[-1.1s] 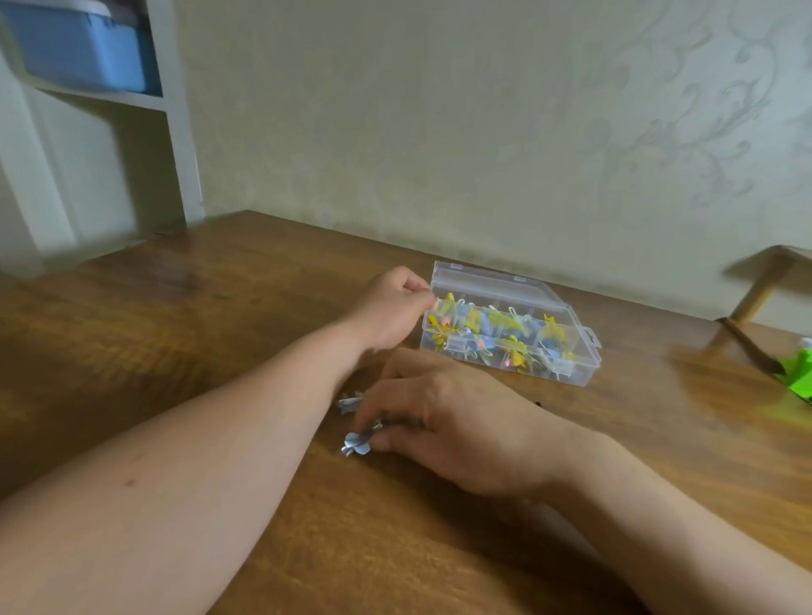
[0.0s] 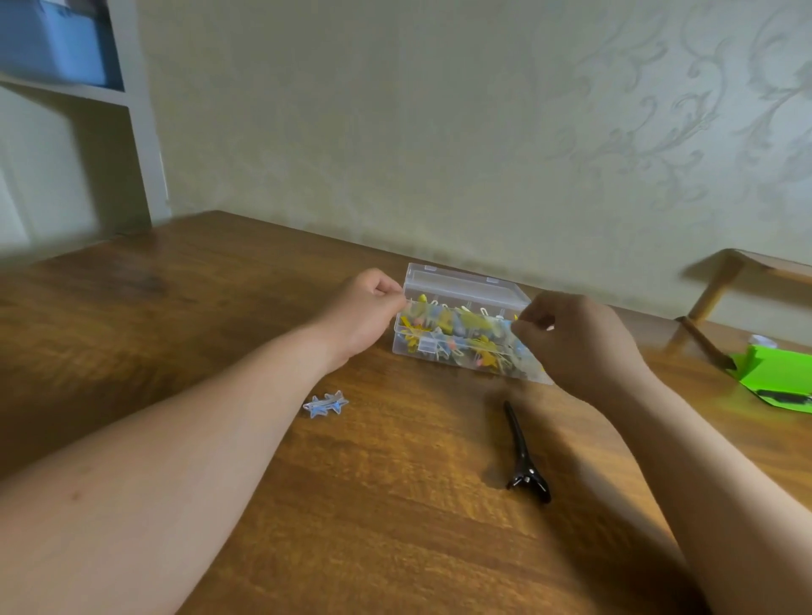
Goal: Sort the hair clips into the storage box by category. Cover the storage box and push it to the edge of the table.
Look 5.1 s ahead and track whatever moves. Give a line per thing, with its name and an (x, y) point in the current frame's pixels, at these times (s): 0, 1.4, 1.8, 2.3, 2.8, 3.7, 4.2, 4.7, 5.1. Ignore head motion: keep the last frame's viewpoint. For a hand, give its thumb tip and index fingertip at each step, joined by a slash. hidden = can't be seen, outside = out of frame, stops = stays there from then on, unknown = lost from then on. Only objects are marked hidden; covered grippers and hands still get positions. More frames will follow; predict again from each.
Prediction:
long black hair clip: (524, 462) (524, 462) (524, 462) (524, 462) (514, 459) (485, 337) stops
left hand: (401, 296)/(405, 295) (394, 299)/(403, 301) (399, 296)/(405, 296) (408, 292)/(407, 290) (408, 284)/(405, 290) (408, 279)/(406, 293) (390, 283)/(398, 287) (409, 276)/(412, 279) (406, 231)/(420, 242)
right hand: (521, 323)/(520, 328) (477, 317)/(490, 354) (505, 294)/(510, 327) (524, 316)/(546, 357) (489, 448)/(503, 447) (491, 315)/(491, 319) (560, 308)/(551, 323) (535, 306)/(532, 316) (565, 279)/(550, 270)

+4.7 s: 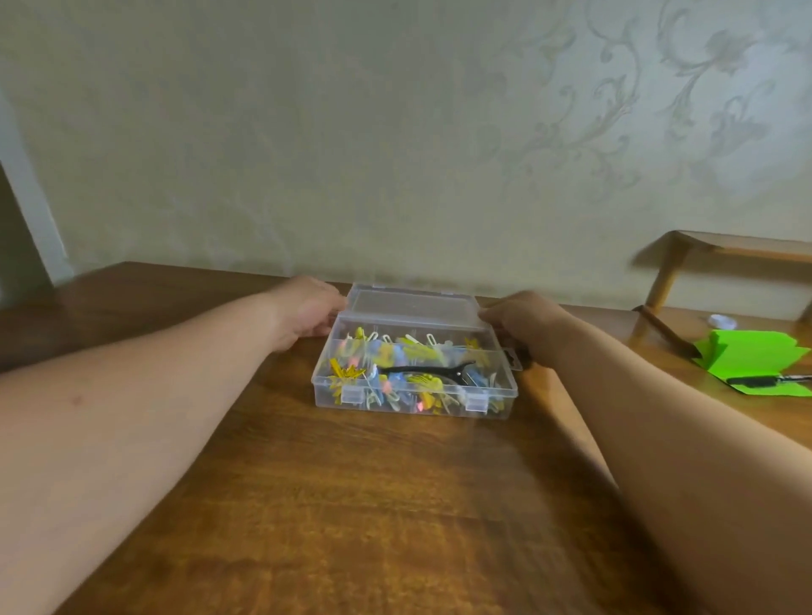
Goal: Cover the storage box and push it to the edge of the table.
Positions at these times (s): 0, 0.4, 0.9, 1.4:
clear plastic storage box: (415, 360) (414, 357) (416, 365) (287, 332)
left hand: (342, 308)/(348, 311) (325, 261)/(346, 270) (337, 339)/(350, 331) (232, 360)/(227, 308)
right hand: (485, 321)/(483, 332) (509, 289)/(492, 281) (506, 360)/(507, 361) (342, 365)/(338, 327)

